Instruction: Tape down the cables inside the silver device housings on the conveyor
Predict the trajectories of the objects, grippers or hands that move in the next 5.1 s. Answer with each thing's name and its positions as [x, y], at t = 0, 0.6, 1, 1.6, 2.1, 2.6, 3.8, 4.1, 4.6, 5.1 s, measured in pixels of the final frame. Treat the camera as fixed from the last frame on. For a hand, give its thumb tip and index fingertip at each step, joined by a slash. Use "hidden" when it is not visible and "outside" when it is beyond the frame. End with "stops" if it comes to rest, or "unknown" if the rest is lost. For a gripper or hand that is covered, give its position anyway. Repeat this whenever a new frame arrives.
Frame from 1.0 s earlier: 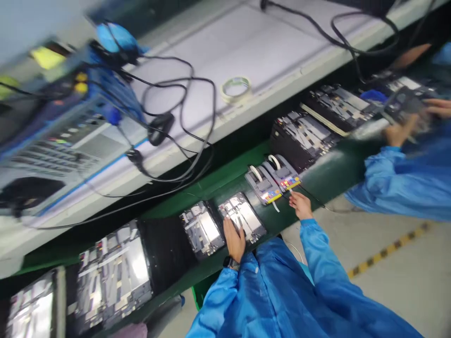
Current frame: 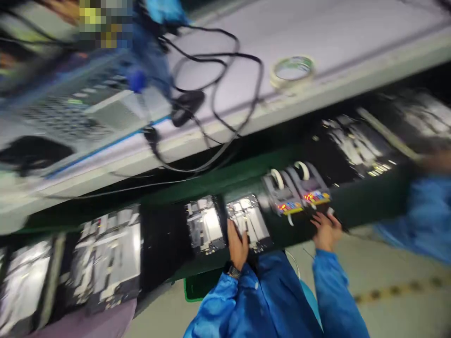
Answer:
short white tape strip: [325, 210] [329, 206] [332, 207] [288, 207] [244, 179] [239, 184] [244, 186] stops
short white tape strip: [314, 206] [314, 206] [316, 208] [277, 210] [252, 202] [249, 203] [253, 204] stops
left hand: [244, 234]/[231, 222] [248, 229]/[234, 218] [244, 225]/[231, 218] [259, 202]/[247, 194] [252, 202]/[244, 196] stops

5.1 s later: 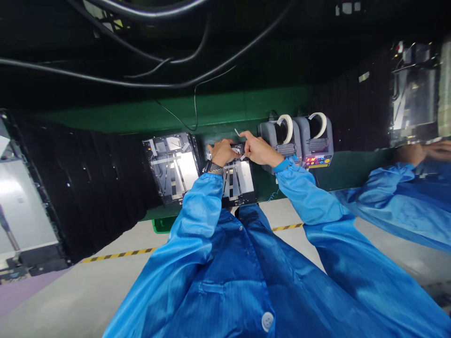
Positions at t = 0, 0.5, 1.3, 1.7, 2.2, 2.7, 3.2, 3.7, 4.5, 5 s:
short white tape strip: [237, 131] [238, 134] [235, 133] [244, 124] [247, 150] [231, 148] [215, 147] [209, 145] stops
left hand: [241, 157]/[235, 145] [242, 157]/[235, 145] [245, 157]/[235, 145] [243, 156]/[234, 146] [244, 156]/[235, 145] [224, 147]/[224, 137] [226, 182]/[213, 167] [226, 179]/[215, 164] [212, 165]/[210, 158] [214, 162]/[214, 157]
right hand: [247, 154]/[237, 137] [247, 154]/[239, 138] [243, 155]/[240, 137] [247, 151]/[245, 132] [245, 169]/[248, 151] [239, 174]/[239, 158] [225, 163]/[217, 151] [221, 159]/[210, 147] [222, 160]/[212, 149] [221, 161]/[213, 151]

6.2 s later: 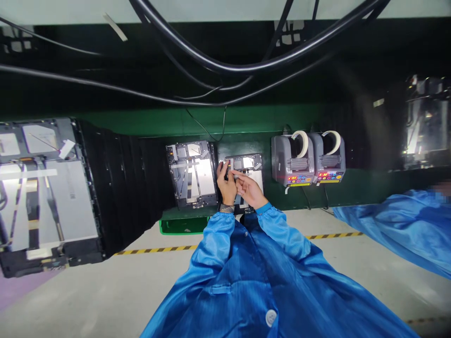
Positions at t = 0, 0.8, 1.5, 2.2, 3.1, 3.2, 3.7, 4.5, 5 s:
silver device housing: [244, 182] [244, 182] [244, 182] [244, 182] [244, 182] [244, 182] [245, 184] [234, 187] [193, 174]
left hand: [229, 170]/[228, 161] [229, 171]/[233, 165] [229, 170]/[232, 164] [229, 169]/[232, 165] [229, 170]/[227, 165] [229, 170]/[226, 166] [231, 169]/[224, 164] [220, 206]/[204, 193] [181, 183]/[169, 178]
right hand: [239, 176]/[231, 171] [240, 175]/[232, 172] [242, 171]/[235, 169] [241, 178]/[231, 167] [241, 178]/[232, 171] [243, 177]/[233, 171] [263, 199]/[269, 187] [243, 207]/[248, 187] [209, 195]/[213, 175]

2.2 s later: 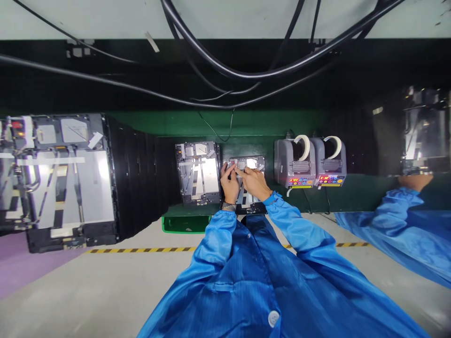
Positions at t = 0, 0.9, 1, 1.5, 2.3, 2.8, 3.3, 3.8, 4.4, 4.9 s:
silver device housing: [247, 185] [247, 185] [247, 185] [248, 185] [237, 188] [198, 173] stops
left hand: [233, 169]/[236, 165] [233, 170]/[231, 165] [233, 170]/[230, 165] [235, 169]/[229, 164] [224, 203]/[208, 190] [187, 179]/[176, 175] [189, 180]/[179, 171] [247, 192]/[233, 181] [244, 183]/[237, 175] [243, 184]/[238, 177]
right hand: [244, 178]/[235, 167] [244, 178]/[236, 171] [246, 177]/[237, 171] [265, 199]/[271, 188] [246, 205]/[251, 186] [213, 193]/[218, 174] [212, 196]/[216, 177] [299, 195]/[299, 191] [300, 197]/[296, 193] [297, 193]/[296, 193]

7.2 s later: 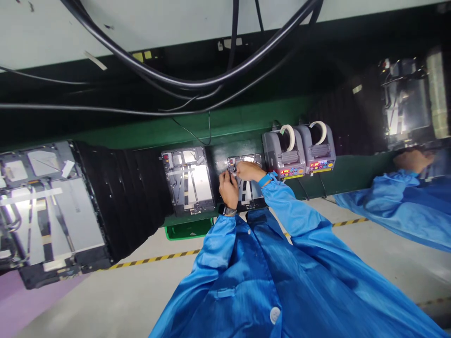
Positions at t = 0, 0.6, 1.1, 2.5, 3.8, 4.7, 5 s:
long white tape strip: [233, 175] [236, 172] [243, 175] [242, 172] [242, 172] [242, 172] hidden
short white tape strip: [311, 173] [311, 173] [311, 173] [311, 173] [313, 174] [326, 176] [325, 189]
short white tape strip: hidden hidden hidden hidden hidden [313, 175] [311, 187]
left hand: [233, 175]/[230, 168] [234, 176]/[226, 164] [257, 199]/[254, 183] [255, 197]/[253, 183] [252, 191]/[244, 177] [252, 187]/[248, 174] [262, 169]/[253, 155]
right hand: [238, 175]/[239, 176] [243, 176]/[242, 175] [250, 173]/[250, 175] [252, 172]/[256, 171] [317, 172]/[313, 176] [315, 175]/[323, 179] [314, 191]/[322, 192]

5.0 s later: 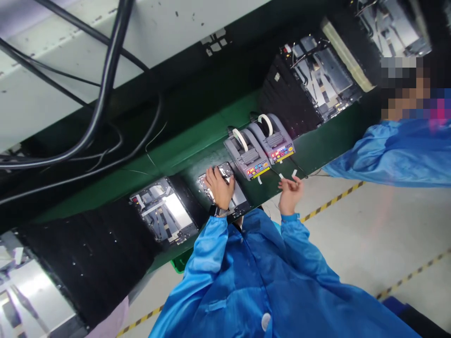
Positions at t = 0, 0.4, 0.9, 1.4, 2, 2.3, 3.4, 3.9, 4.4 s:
short white tape strip: [294, 174] [238, 178] [226, 166] [223, 160] [218, 169] [208, 163] stops
short white tape strip: [281, 177] [235, 181] [227, 176] [225, 173] [222, 179] stops
right hand: [285, 179]/[293, 177] [237, 194]/[239, 180] [231, 181]/[227, 165] [231, 177]/[227, 160] [228, 180]/[223, 167] [228, 179]/[215, 163] stops

